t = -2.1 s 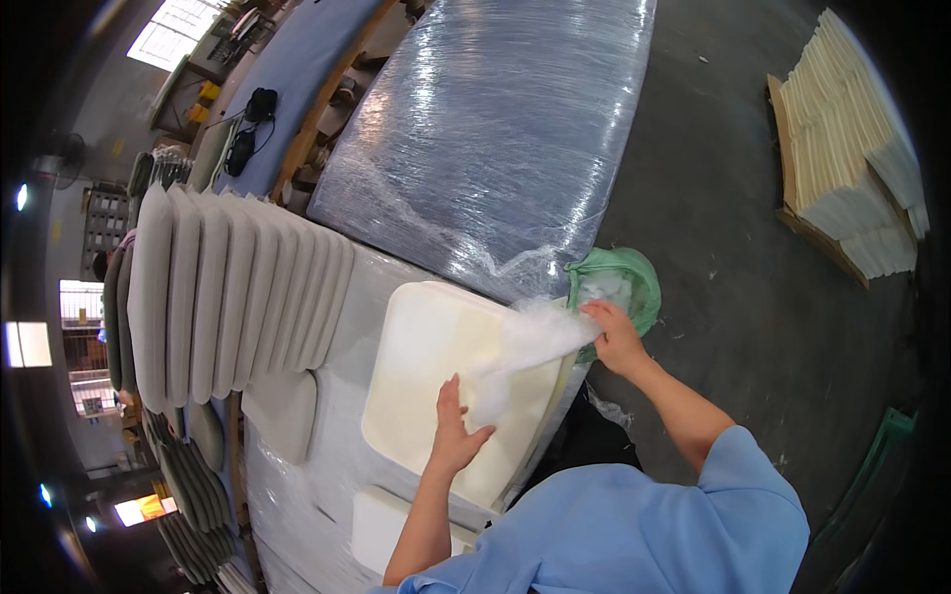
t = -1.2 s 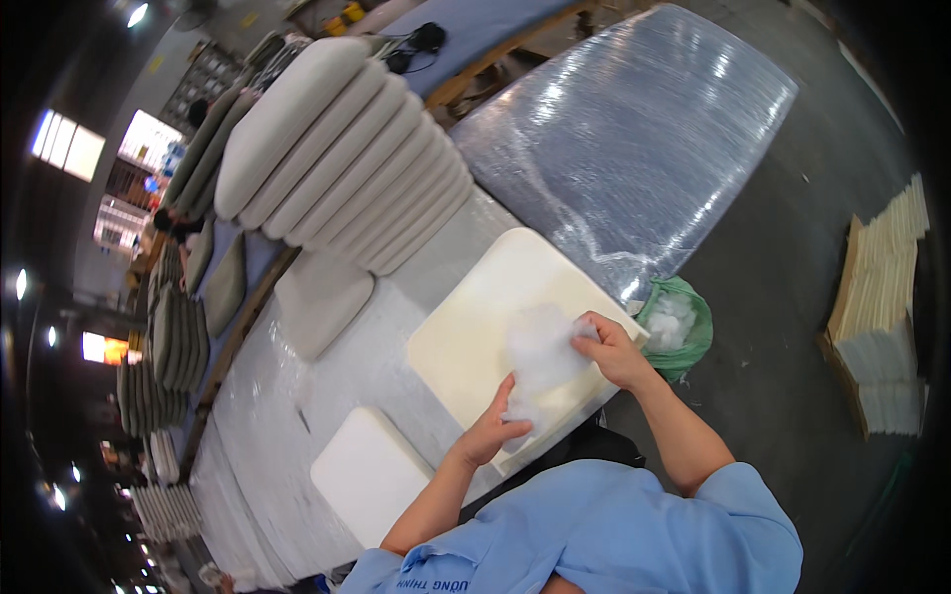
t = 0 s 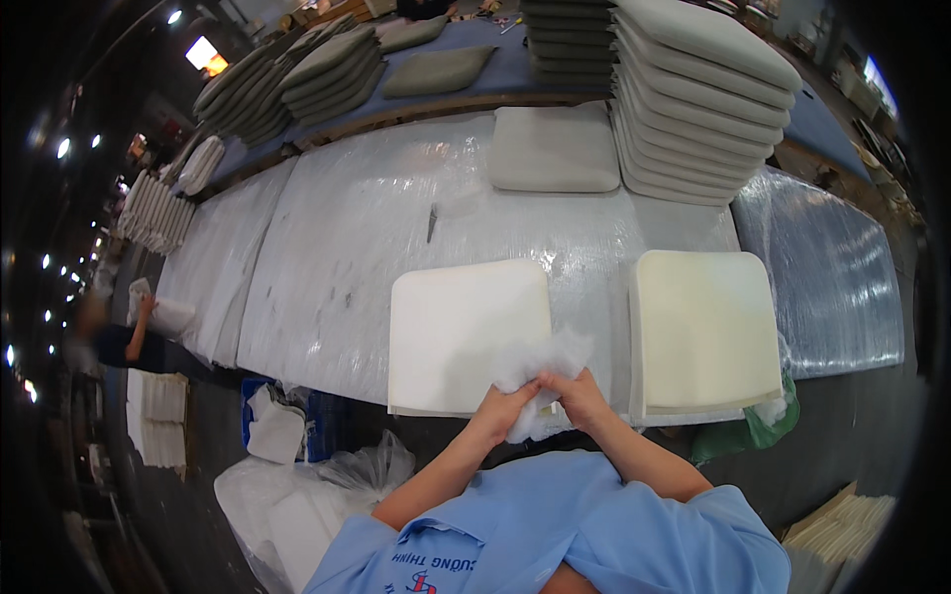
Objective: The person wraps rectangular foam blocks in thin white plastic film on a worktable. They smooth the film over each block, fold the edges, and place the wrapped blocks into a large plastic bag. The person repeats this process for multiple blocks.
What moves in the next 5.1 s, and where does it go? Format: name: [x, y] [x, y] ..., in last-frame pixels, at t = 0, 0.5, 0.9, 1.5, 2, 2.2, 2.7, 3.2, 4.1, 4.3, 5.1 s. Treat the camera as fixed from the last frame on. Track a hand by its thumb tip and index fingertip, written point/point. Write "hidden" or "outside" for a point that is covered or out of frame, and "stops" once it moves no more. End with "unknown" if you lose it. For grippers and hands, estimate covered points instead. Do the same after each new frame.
wad of white fiber stuffing: [538, 374] [548, 387] [553, 386] [546, 394] [462, 370] [449, 363] [421, 343] [377, 359] [418, 371] [408, 352] [408, 334]
left hand: [541, 380]/[541, 363] [546, 388]/[544, 386] [542, 405]/[533, 355] [549, 385]/[551, 391] [452, 370]/[457, 368] [445, 344]/[454, 351] [419, 324]/[429, 337] [377, 331]/[388, 331] [425, 354]/[437, 354] [414, 335]/[426, 329] [407, 309]/[419, 303]
right hand: [543, 370]/[539, 355] [554, 360]/[559, 360] [587, 363]/[593, 366] [551, 371]/[551, 375] [486, 335]/[489, 336] [453, 332]/[457, 337] [420, 316]/[423, 323] [444, 305]/[449, 308] [427, 287]/[427, 286] [423, 283]/[424, 281] [423, 300]/[427, 303]

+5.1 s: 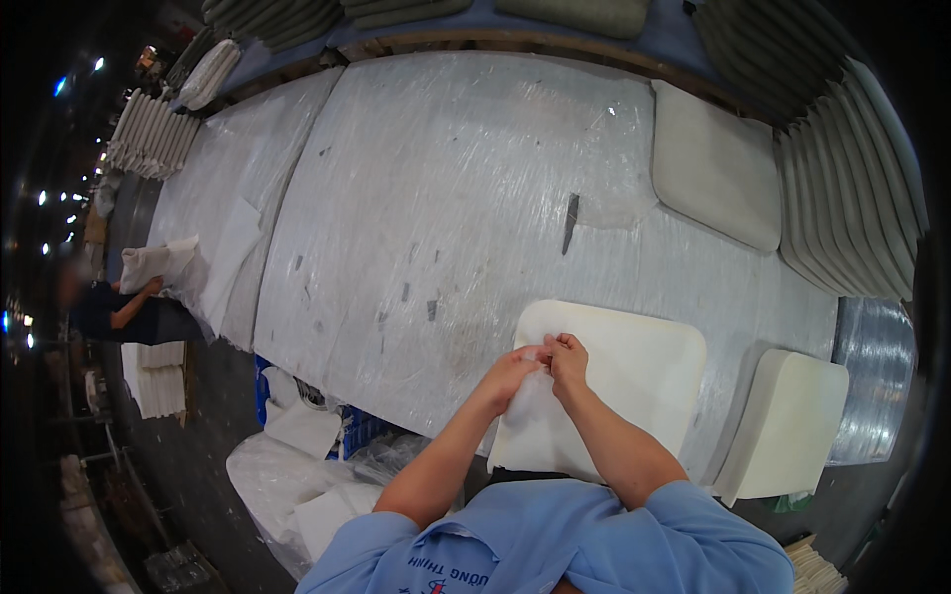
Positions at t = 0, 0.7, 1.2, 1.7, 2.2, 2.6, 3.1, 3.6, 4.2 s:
wad of white fiber stuffing: [528, 386] [533, 362] [530, 372] [530, 400] [560, 421] [563, 436] [556, 454] [548, 469] [557, 469]
left hand: [539, 364]/[552, 353] [534, 335]/[541, 331] [536, 343]/[539, 329] [525, 351]/[533, 334] [561, 413]/[573, 402] [569, 430]/[582, 421] [564, 448]/[579, 437] [581, 449]/[572, 457] [571, 431]/[587, 431]
right hand: [546, 334]/[549, 338] [560, 293]/[552, 303] [533, 323]/[527, 298] [543, 371]/[536, 364] [619, 358]/[614, 358] [617, 374]/[610, 374] [596, 416]/[589, 423] [572, 430]/[579, 437] [679, 407]/[679, 419]

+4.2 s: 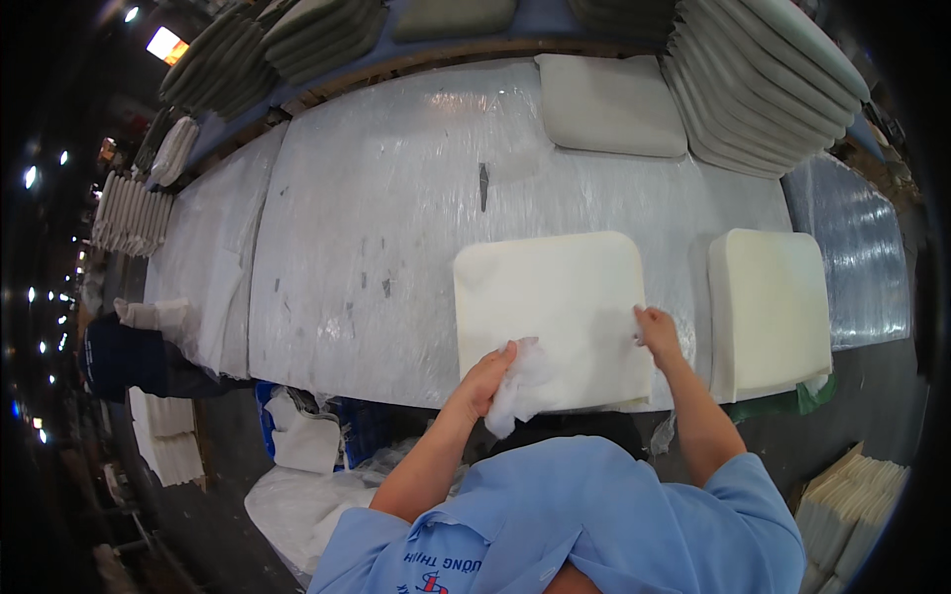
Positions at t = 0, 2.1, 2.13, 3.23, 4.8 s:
wad of white fiber stuffing: [516, 386] [569, 301] [572, 297] [598, 294] [787, 406]
left hand: [513, 340]/[535, 345] [586, 275]/[591, 279] [590, 270]/[595, 274] [598, 242]/[594, 248] [666, 388]/[646, 390]
right hand: [631, 311]/[636, 322] [605, 262]/[608, 274] [605, 262]/[607, 273] [613, 280]/[621, 265] [792, 403]/[790, 408]

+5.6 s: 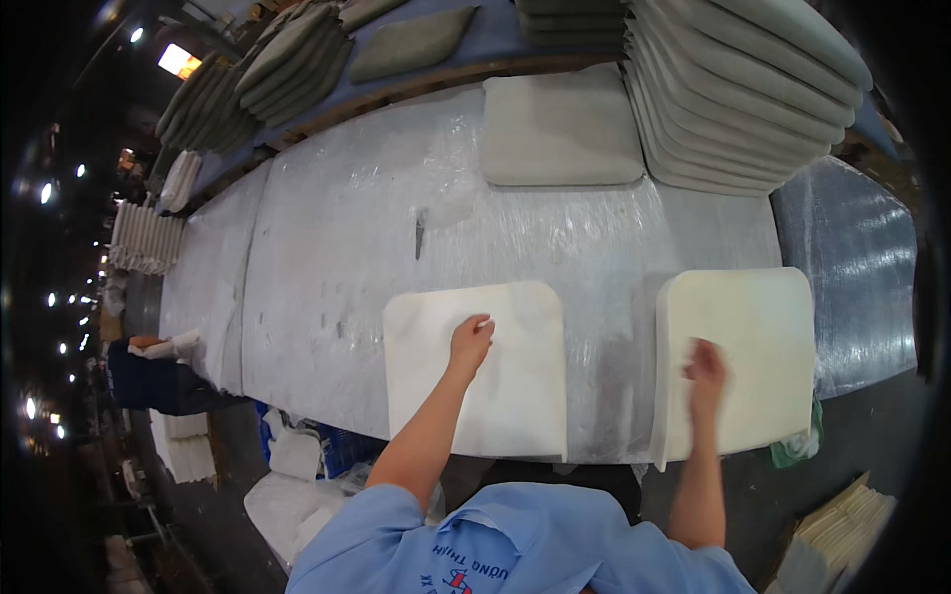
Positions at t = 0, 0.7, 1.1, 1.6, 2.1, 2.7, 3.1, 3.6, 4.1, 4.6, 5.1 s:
left hand: [498, 323]/[495, 318] [530, 291]/[526, 292] [530, 295]/[520, 280] [549, 327]/[540, 287] [555, 324]/[540, 288] [553, 331]/[541, 294] [558, 355]/[554, 318] [554, 349]/[548, 314] [530, 361]/[530, 326] [437, 514]/[437, 507] outside/[394, 593]
right hand: [703, 359]/[706, 349] [564, 307]/[571, 308] [566, 312]/[573, 313] [538, 327]/[544, 296] [547, 306]/[557, 283] [552, 272]/[549, 262] [554, 259]/[554, 262] [541, 271]/[537, 286] [539, 308]/[538, 314] [546, 402]/[541, 385] [509, 416]/[515, 402]

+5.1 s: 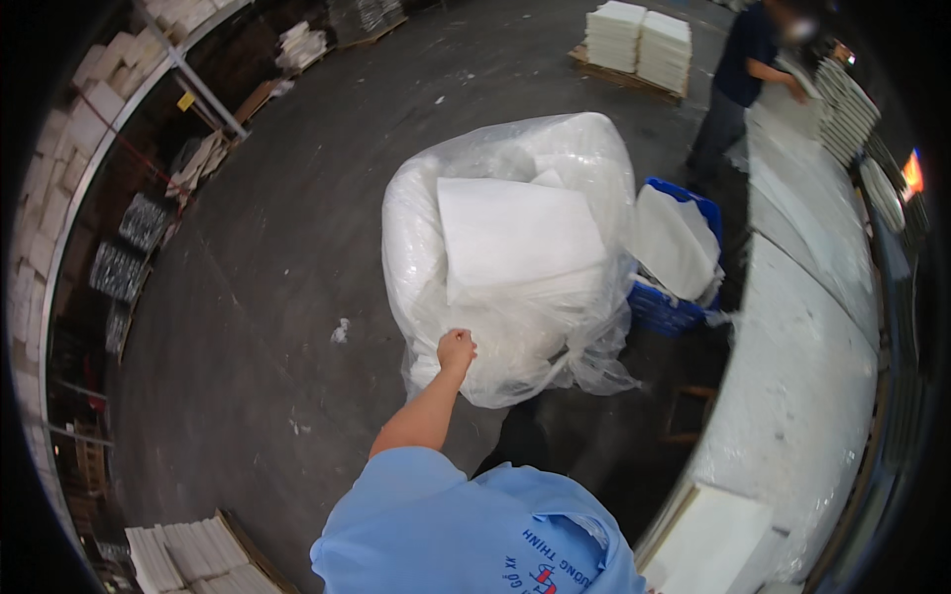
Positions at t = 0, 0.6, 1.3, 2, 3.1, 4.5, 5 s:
thin white wrapping sheet: [517, 238] [515, 234] [513, 204] [544, 197] [632, 266] [668, 583] [739, 583]
left hand: [470, 328]/[474, 332] [468, 285]/[464, 292] [475, 212]/[474, 219] [576, 215]/[571, 204] [555, 155]/[558, 166] [791, 506]/[777, 500] [841, 528]/[833, 523]
right hand: [649, 567]/[651, 567] [656, 452]/[663, 448] [624, 439]/[623, 443] [596, 163]/[593, 147] [752, 314]/[749, 312] outside outside

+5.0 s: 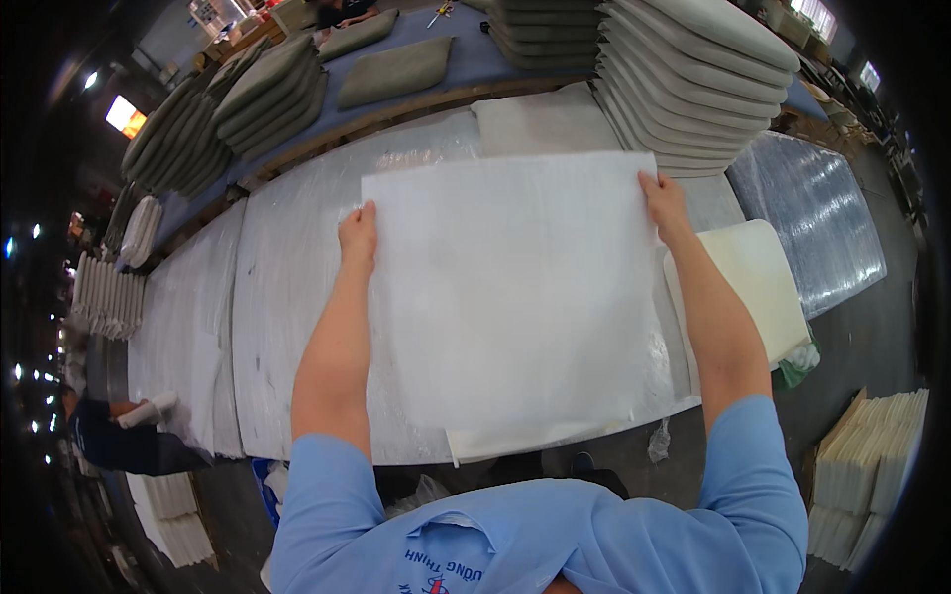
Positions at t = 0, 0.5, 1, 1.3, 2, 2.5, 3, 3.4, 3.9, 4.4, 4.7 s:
thin white wrapping sheet: [514, 291] [482, 196] [559, 413] [559, 428] [563, 404] [549, 419] [518, 354] [520, 336] [524, 343] [525, 346] [525, 351]
left hand: [373, 200]/[378, 214] [284, 231]/[294, 220] [449, 488]/[451, 485] [460, 498]/[463, 477] [491, 390]/[478, 401] [412, 369]/[407, 365] [389, 291]/[383, 294] [400, 273]/[395, 277] [433, 402]/[433, 406] [429, 411]/[430, 411] [429, 415]/[428, 415]
right hand: [639, 172]/[640, 176] [708, 143]/[697, 135] [672, 413]/[666, 406] [654, 430]/[646, 421] [617, 339]/[628, 329] [639, 360]/[638, 347] [608, 261]/[614, 265] [590, 243]/[599, 245] [615, 311]/[627, 302] [629, 351]/[635, 350] [632, 352]/[639, 351]

